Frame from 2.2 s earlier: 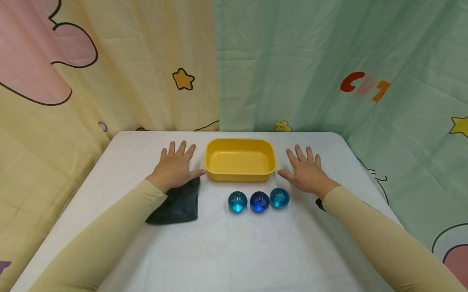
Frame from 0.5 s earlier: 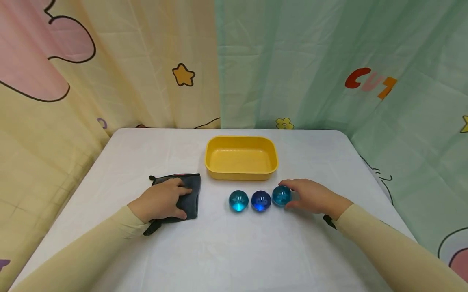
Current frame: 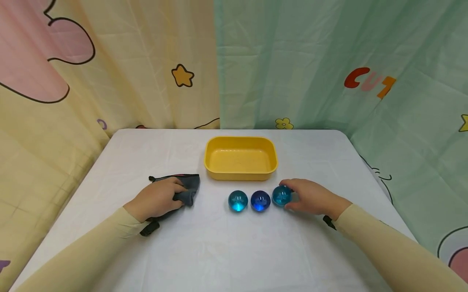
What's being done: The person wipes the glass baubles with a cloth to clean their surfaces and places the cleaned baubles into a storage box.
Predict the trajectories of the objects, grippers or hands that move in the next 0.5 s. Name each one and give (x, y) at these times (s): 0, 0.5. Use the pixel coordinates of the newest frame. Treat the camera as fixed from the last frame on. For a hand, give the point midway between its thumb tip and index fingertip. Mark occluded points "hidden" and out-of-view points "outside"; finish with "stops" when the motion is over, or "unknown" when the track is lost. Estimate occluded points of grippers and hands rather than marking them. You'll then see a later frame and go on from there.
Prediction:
dark grey cloth: (183, 191) (178, 177)
teal glass bauble: (282, 196) (286, 181)
left hand: (183, 200) (174, 178)
right hand: (282, 198) (285, 186)

